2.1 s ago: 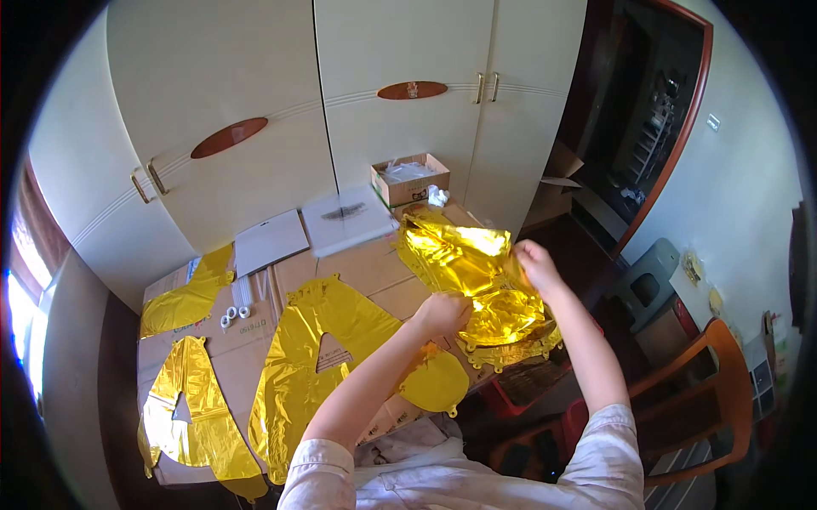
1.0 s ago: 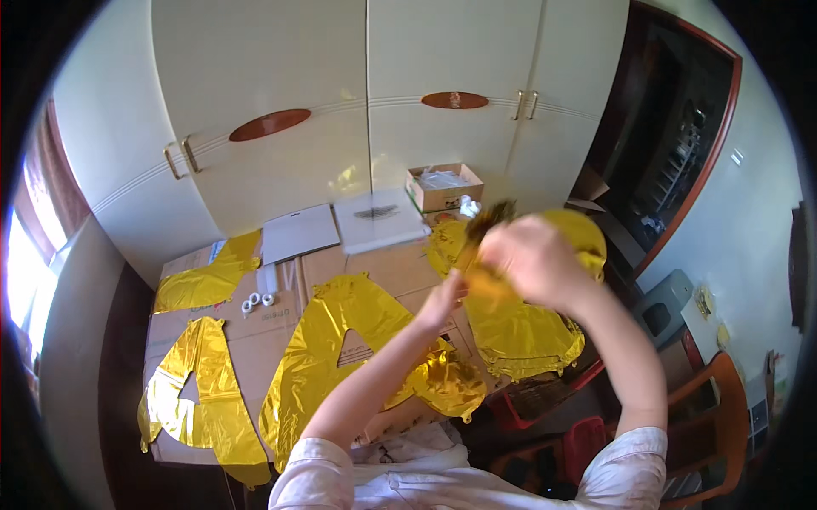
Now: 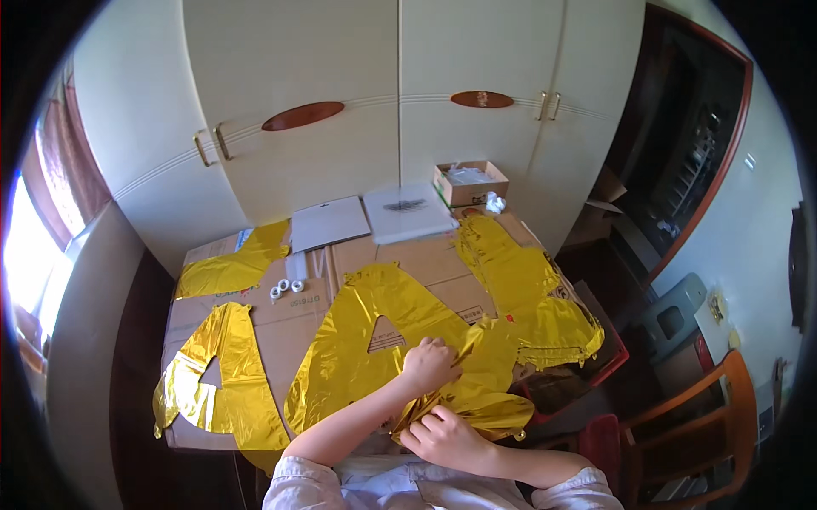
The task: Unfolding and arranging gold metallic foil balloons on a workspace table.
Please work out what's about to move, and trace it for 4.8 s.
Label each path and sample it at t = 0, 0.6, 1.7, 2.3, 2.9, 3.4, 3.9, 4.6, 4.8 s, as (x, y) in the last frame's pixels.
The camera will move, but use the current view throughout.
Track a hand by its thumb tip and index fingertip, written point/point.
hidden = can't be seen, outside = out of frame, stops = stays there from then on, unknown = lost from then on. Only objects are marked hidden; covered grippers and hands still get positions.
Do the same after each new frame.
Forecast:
gold foil letter Y balloon: (475, 380) (400, 338) (376, 348) (389, 357) (394, 349) (376, 341) stops
left hand: (461, 370)/(444, 355) (367, 318)/(356, 319) (350, 302)/(344, 314) (353, 310)/(339, 299) (379, 335)/(370, 302) (371, 332)/(363, 299) (355, 315)/(346, 286) (248, 270)/(245, 272) (249, 279)/(244, 278)
right hand: (418, 438)/(415, 433) (395, 417)/(396, 401) (408, 375)/(404, 345) (448, 378)/(451, 364) (446, 343)/(445, 312) (446, 337)/(446, 307) (448, 332)/(446, 311) (411, 341)/(405, 321) (425, 348)/(419, 329)

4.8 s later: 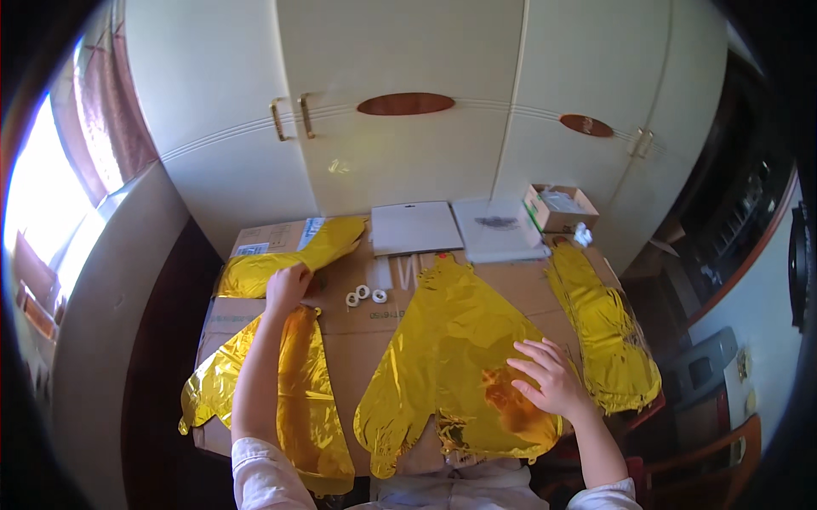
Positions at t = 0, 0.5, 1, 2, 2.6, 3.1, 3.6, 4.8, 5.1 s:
clear plastic bag with L label: hidden hidden hidden (605, 282) (584, 297) (581, 298) (631, 284) (491, 410) (501, 426)
bunch of gold foil letter L balloons: hidden hidden hidden (605, 284) (583, 298) (581, 299) (631, 284) (476, 440) (497, 446)
left hand: (313, 276)/(306, 273) (385, 417)/(394, 391) unknown
right hand: (516, 384)/(513, 364) (645, 468)/(650, 456) (665, 435)/(667, 425) (630, 301)/(628, 300) (591, 324)/(587, 313) (582, 324)/(581, 325) (635, 282)/(634, 282) (603, 456)/(617, 431) (586, 427)/(601, 405)

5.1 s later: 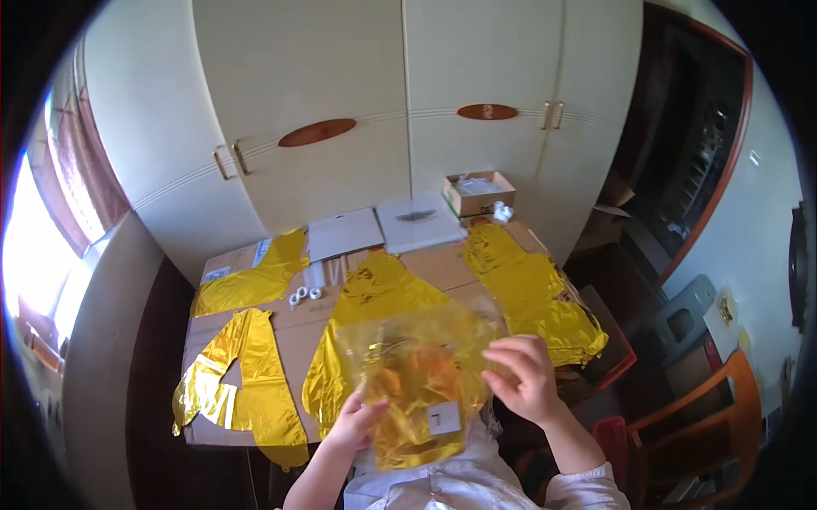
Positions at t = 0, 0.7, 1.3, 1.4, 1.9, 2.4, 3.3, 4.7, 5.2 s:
clear plastic bag with L label: (415, 382) (444, 346) (442, 342) (444, 347) (425, 356) (426, 366) (406, 370) (415, 443) (416, 446)
bunch of gold foil letter L balloons: (415, 402) (443, 371) (437, 367) (438, 367) (423, 374) (419, 386) (398, 388) (405, 469) (406, 473)
left hand: (383, 401)/(383, 376) (419, 360)/(419, 334) (413, 351)/(413, 328) (407, 354)/(415, 338) (389, 352)/(399, 338) (390, 389)/(397, 363) (362, 402)/(369, 394) (383, 475)/(383, 459) (388, 473)/(390, 445)
right hand: (482, 374)/(485, 350) (402, 317)/(407, 313) (396, 305)/(412, 310) (409, 287)/(425, 290) (401, 306)/(422, 288) (420, 262)/(430, 261) (448, 272)/(464, 264) (428, 421)/(429, 416) (416, 455)/(409, 430)

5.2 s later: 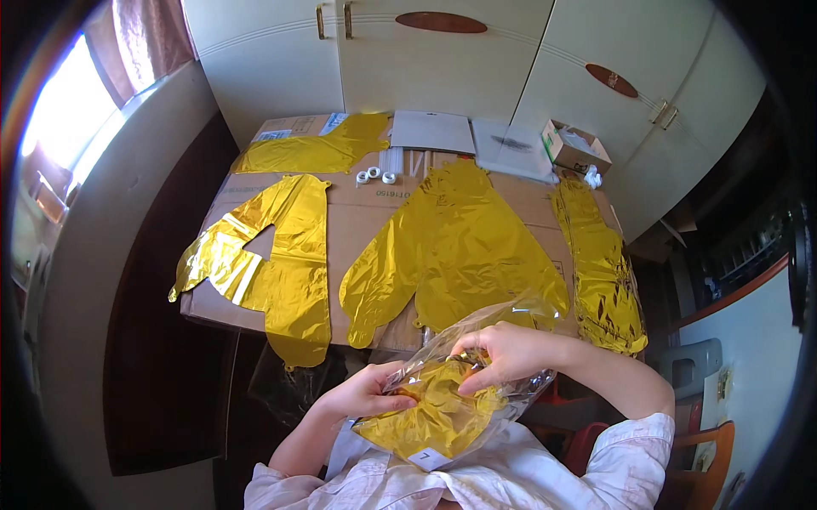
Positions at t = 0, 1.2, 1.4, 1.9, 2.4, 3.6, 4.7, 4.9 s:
clear plastic bag with L label: (457, 382) (252, 395) (276, 377) (280, 388) (267, 384) hidden hidden hidden
bunch of gold foil letter L balloons: (434, 411) (581, 215) (598, 233) (617, 288) (578, 280) (451, 259) (540, 149) (538, 89)
left hand: (413, 405)/(425, 372) (244, 432)/(246, 429) (266, 409)/(266, 408) (314, 393)/(309, 389) (295, 383)/(291, 379) (408, 275)/(449, 269) (411, 283)/(400, 256) (415, 219)/(381, 140)
right hand: (463, 394)/(457, 362) (650, 264)/(642, 238) (655, 283)/(650, 262) (658, 335)/(659, 317) (622, 322)/(627, 301) (487, 296)/(484, 266) (581, 53)/(563, 55) (543, 17)/(525, 29)

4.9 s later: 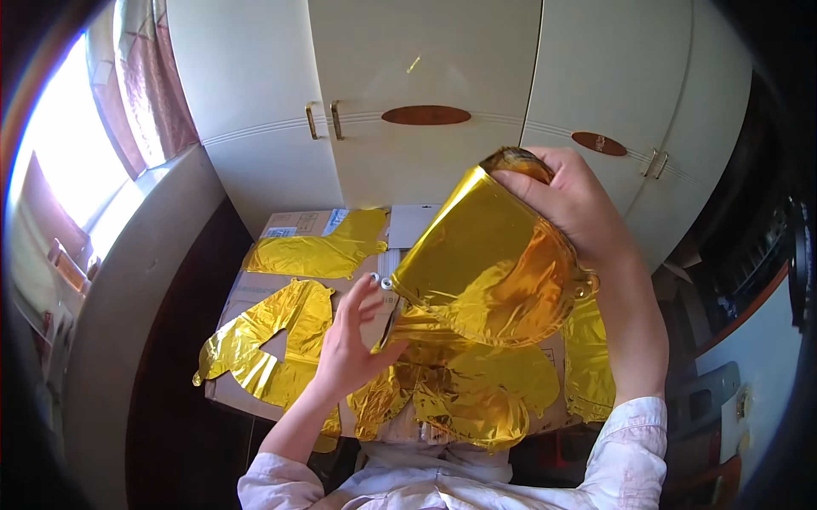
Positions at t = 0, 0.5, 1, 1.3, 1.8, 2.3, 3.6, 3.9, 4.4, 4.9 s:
bunch of gold foil letter L balloons: (485, 268) (434, 270) (403, 260) (426, 267) (463, 195) (315, 188) (317, 238) (306, 241) stops
gold foil letter L balloon: hidden hidden hidden hidden hidden hidden hidden (325, 234) (331, 212) (464, 270)
left hand: (403, 345)/(367, 281) (373, 247)/(373, 216) (348, 211)/(356, 199) (377, 204)/(391, 194) (374, 288)/(358, 267) (288, 307)/(322, 272) (259, 250)/(260, 250) (257, 252)/(238, 245) (297, 223)/(294, 204) (390, 223)/(406, 209)
right hand: (495, 174)/(480, 184) (446, 174)/(442, 185) (454, 183)/(445, 158) (452, 203)/(422, 132) (443, 104)/(451, 73) (371, 76)/(382, 70) (345, 266)/(343, 251) (338, 219)/(340, 221) (348, 211)/(368, 201) (522, 324)/(517, 290)

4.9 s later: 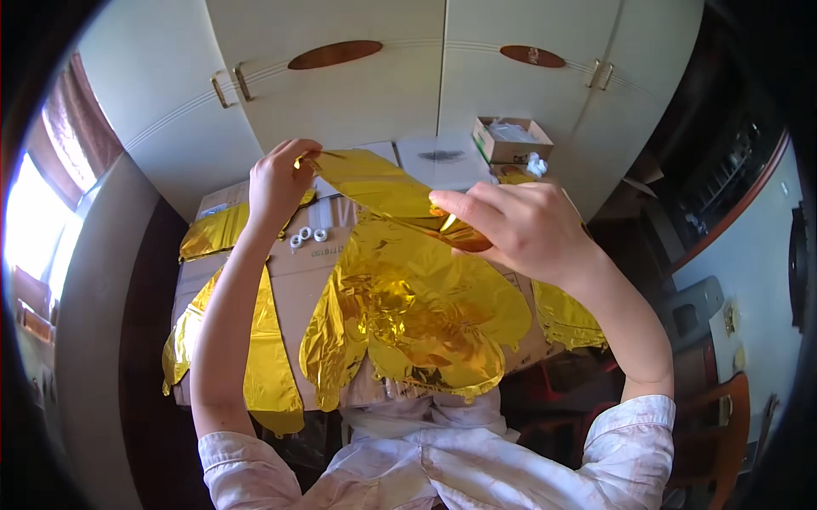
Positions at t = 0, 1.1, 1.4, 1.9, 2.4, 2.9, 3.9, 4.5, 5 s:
gold foil letter L balloon: (383, 194) (217, 178) (249, 212) (240, 213) (245, 204) (240, 214) (228, 225) (239, 212) (160, 179)
left hand: (299, 165)/(313, 146) (156, 216)/(156, 209) (192, 258)/(192, 244) (265, 232)/(262, 211) (259, 222)/(256, 220) (261, 220)/(254, 228) (265, 222)/(260, 218) (244, 208)/(239, 205) (127, 191)/(124, 189)
right hand: (461, 241)/(444, 199) (267, 156)/(252, 150) (283, 230)/(279, 213) (284, 225)/(284, 219) (270, 193)/(276, 186) (278, 208)/(279, 207) (276, 222)/(280, 210) (274, 234)/(277, 231) (277, 220)/(277, 205)

